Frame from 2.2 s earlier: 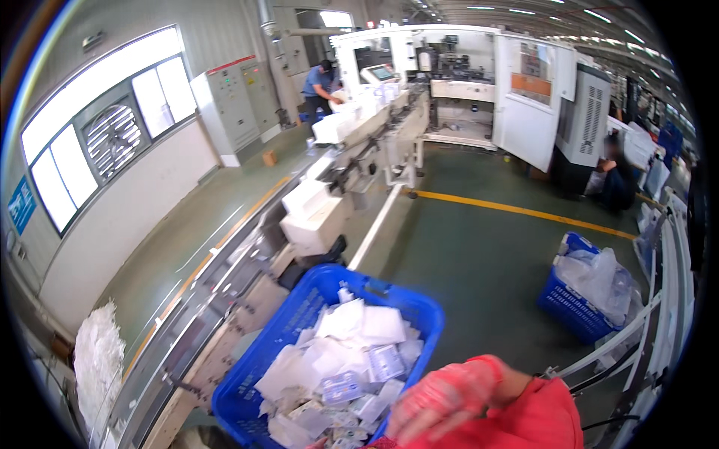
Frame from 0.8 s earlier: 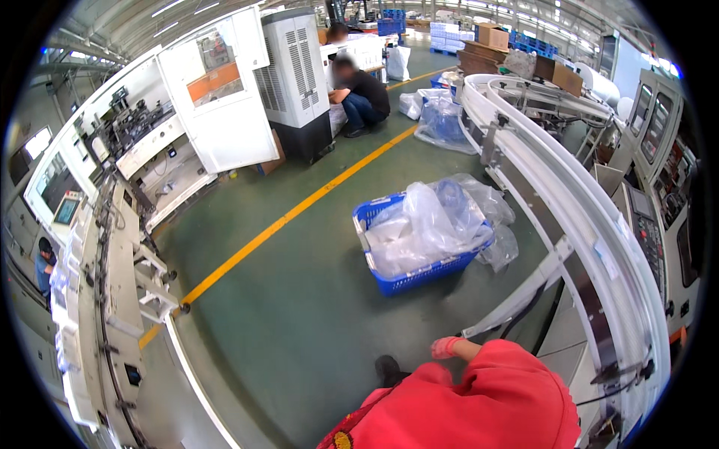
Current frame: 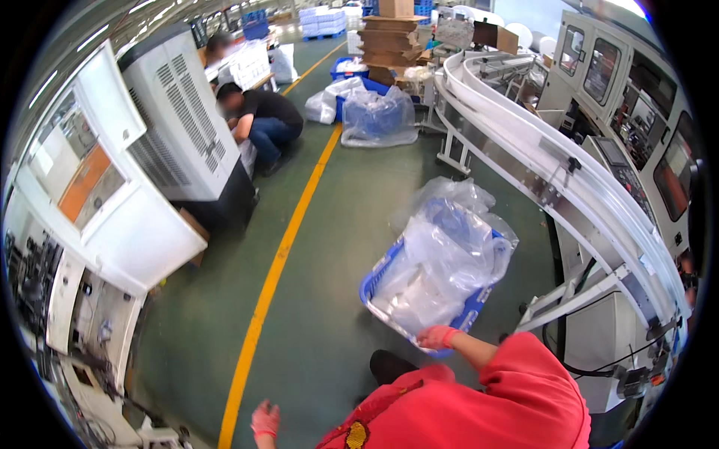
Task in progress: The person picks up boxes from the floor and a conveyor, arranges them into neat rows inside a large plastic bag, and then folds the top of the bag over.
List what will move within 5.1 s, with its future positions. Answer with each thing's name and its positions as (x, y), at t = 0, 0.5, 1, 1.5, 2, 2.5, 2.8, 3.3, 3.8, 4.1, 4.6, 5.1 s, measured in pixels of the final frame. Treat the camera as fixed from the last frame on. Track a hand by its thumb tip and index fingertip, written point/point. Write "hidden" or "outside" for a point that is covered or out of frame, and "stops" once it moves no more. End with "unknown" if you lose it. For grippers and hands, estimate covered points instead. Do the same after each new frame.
left hand: (278, 409)/(268, 404) (273, 311)/(272, 313) (241, 185)/(242, 188) (270, 173)/(270, 176) (282, 120)/(283, 120) (291, 94)/(289, 99) (252, 71)/(245, 70) (225, 77)/(221, 82) (237, 73)/(234, 73) (278, 84)/(278, 86) (281, 120)/(280, 122) (269, 120)/(268, 124)
right hand: (420, 345)/(419, 343) (327, 259)/(329, 260) (373, 233)/(370, 240) (339, 122)/(341, 125) (359, 120)/(362, 123) (314, 68)/(315, 70) (283, 67)/(282, 67) (257, 72)/(252, 75) (265, 79)/(263, 84) (282, 89)/(282, 93) (252, 124)/(245, 123) (249, 131)/(243, 132)

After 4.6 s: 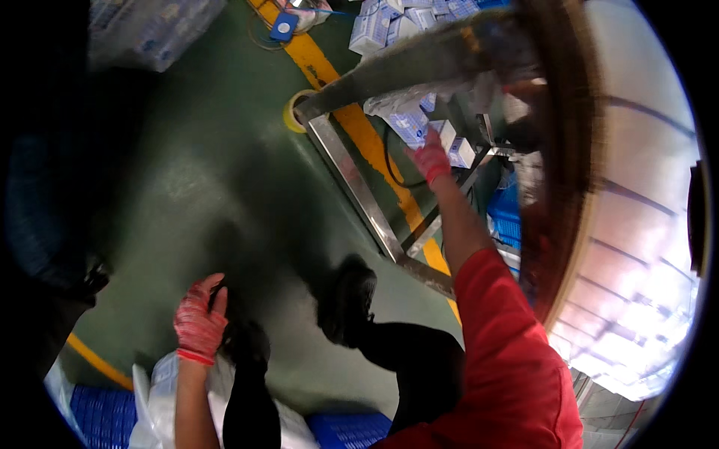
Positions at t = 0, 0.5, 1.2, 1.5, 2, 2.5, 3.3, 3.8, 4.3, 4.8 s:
purple checked tissue pack: (409, 126) (392, 125) (277, 208) (236, 232) (237, 234) (239, 241) (239, 241) (239, 241) (243, 240) (236, 241)
purple checked tissue pack: (443, 136) (443, 136) (431, 140) (317, 176) (269, 227) stops
purple checked tissue pack: hidden (418, 94) (418, 94) (418, 94) (416, 88) (403, 119) (304, 216) stops
purple checked tissue pack: (461, 153) (461, 153) (461, 153) (461, 153) (461, 153) (461, 153) (444, 151) (444, 119) (338, 211) (335, 213)
left hand: (224, 294)/(219, 281) (316, 229)/(309, 213) (285, 213)/(265, 208) (252, 239)/(221, 240) (262, 229)/(224, 216) (266, 224)/(243, 199) (264, 227)/(244, 204) (257, 239)/(229, 216) (263, 226)/(207, 226) (249, 228)/(200, 230)
right hand: (401, 152)/(424, 126) (388, 128)/(402, 108) (436, 131)/(452, 125) (342, 205)/(355, 166) (409, 89)/(430, 76) (398, 114)/(409, 103) (443, 131)/(459, 125) (446, 122)/(464, 121) (302, 178)/(313, 160) (313, 214)/(336, 168)

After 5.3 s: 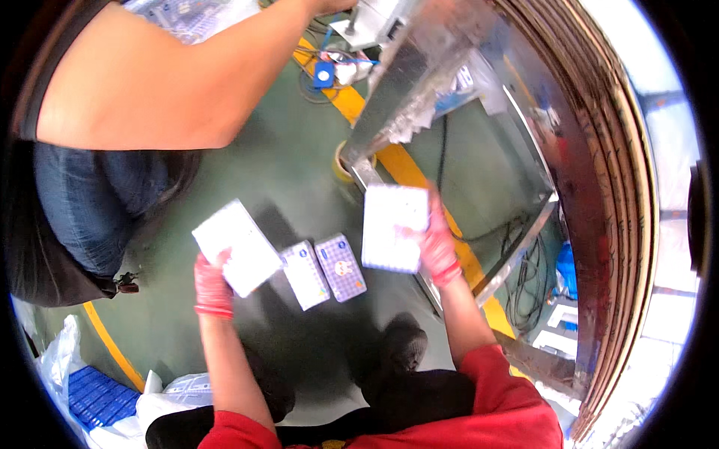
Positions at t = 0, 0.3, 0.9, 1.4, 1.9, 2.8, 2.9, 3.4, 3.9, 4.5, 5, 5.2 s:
purple checked tissue pack: (238, 247) (279, 236) (215, 273) hidden hidden hidden hidden hidden hidden hidden hidden hidden
purple checked tissue pack: (340, 267) (340, 267) (332, 259) (356, 248) hidden hidden hidden hidden hidden hidden hidden hidden
purple checked tissue pack: (395, 228) (385, 259) (251, 266) hidden hidden hidden hidden hidden hidden hidden hidden hidden
left hand: (239, 257)/(236, 244) (260, 252)/(282, 228) (204, 272)/(225, 249) unknown
right hand: (386, 234)/(409, 192) (387, 258)/(390, 206) (333, 288)/(346, 241) (354, 277)/(384, 223) unknown

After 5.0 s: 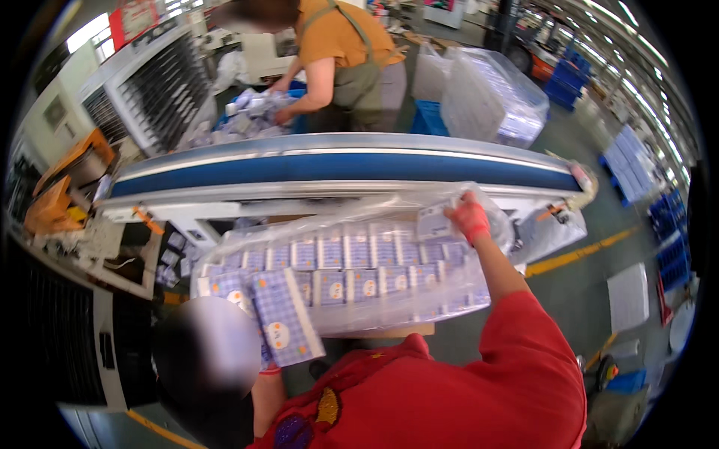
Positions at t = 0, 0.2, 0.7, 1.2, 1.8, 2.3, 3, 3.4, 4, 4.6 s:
purple checked tissue pack: (233, 309) (231, 319) (255, 296) (260, 290) (327, 276) (341, 283) hidden hidden hidden (421, 235)
purple checked tissue pack: (294, 411) (294, 411) (294, 411) (294, 411) (294, 411) (294, 411) (294, 411) (302, 412) (315, 415) (299, 443)
purple checked tissue pack: (440, 221) (440, 226) (454, 232) stops
purple checked tissue pack: (286, 317) (280, 311) (311, 303) (424, 236) (441, 233) stops
left hand: (223, 307)/(242, 284) (233, 309)/(251, 285) (241, 300)/(259, 276) (230, 303)/(249, 285) (322, 304)/(294, 273) (310, 308)/(298, 286) (349, 412)/(349, 409) (323, 391)/(323, 392) (310, 425)/(309, 412) outside/(290, 434)
right hand: (442, 216)/(460, 201) (438, 246)/(451, 231) (330, 303)/(295, 299) (422, 244)/(441, 225) (341, 316)/(326, 254) (357, 278)/(346, 255) (366, 244)/(363, 204) (404, 392)/(383, 382) (399, 393)/(385, 384) (307, 428)/(289, 399)

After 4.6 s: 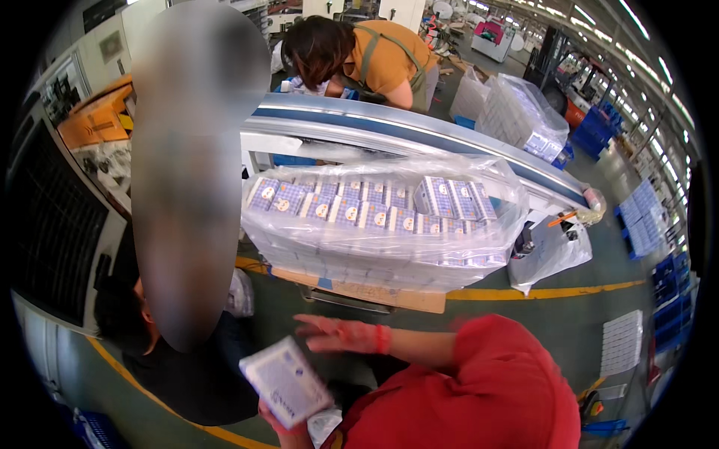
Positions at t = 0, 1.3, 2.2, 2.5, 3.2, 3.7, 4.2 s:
purple checked tissue pack: (286, 382) (405, 211) (417, 209) (429, 195) (409, 185) stops
large clear plastic bag of packs: (382, 224) (382, 224) (382, 224) (382, 233) (360, 213) (338, 188) (360, 198)
left hand: (260, 400)/(280, 369) (407, 197)/(404, 203) (408, 199)/(413, 182) (325, 175)/(328, 163) (289, 189)/(282, 189) (274, 165)/(278, 155) (264, 157)/(265, 147)
right hand: (306, 346)/(293, 321) (476, 221)/(490, 222) (445, 210)/(460, 189) (402, 211)/(406, 213) (300, 171)/(306, 174) (264, 215)/(274, 201) (327, 153)/(330, 152)

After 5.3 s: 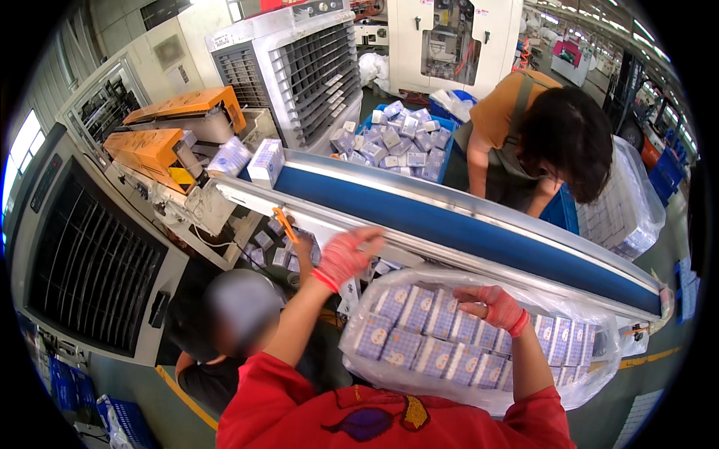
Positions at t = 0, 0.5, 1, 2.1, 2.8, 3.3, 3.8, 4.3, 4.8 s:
purple checked tissue pack: (266, 162) (274, 153) (274, 149) (417, 200) (417, 200) (417, 200) (417, 200) (446, 214) (475, 228)
purple checked tissue pack: (229, 157) (229, 157) (246, 143) (382, 189) stops
purple checked tissue pack: hidden hidden (195, 137) (195, 137) (270, 153) (271, 142) (252, 425) hidden hidden
left hand: (379, 245)/(378, 230) (296, 181)/(284, 155) (293, 177)/(277, 156) (264, 168)/(257, 156) (281, 171)/(264, 164) (275, 156)/(267, 146) (289, 413)/(293, 393) outside (307, 172)/(290, 153)
right hand: (465, 305)/(461, 291) (469, 231)/(463, 229) (482, 248)/(478, 246) (526, 281)/(524, 277) (503, 249)/(501, 244) (455, 220)/(458, 207) (499, 178)/(494, 176) (490, 192)/(482, 188) (472, 211)/(486, 210)

